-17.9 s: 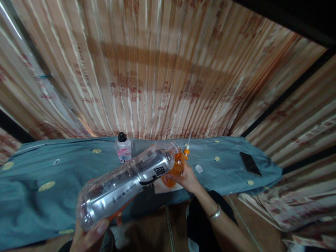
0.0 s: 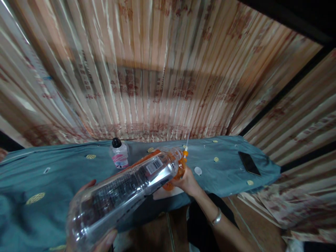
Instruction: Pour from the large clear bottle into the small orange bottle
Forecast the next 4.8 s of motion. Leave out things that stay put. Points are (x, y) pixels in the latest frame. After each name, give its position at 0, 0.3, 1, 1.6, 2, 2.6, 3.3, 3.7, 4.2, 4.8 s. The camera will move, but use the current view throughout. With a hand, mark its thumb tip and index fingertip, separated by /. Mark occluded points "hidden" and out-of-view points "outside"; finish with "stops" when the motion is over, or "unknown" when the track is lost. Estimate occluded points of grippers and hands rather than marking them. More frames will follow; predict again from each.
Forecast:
left hand: (106, 222)/(89, 184) (107, 223)/(91, 185) (105, 222)/(86, 185) (110, 220)/(94, 186) (112, 220)/(90, 184) unknown

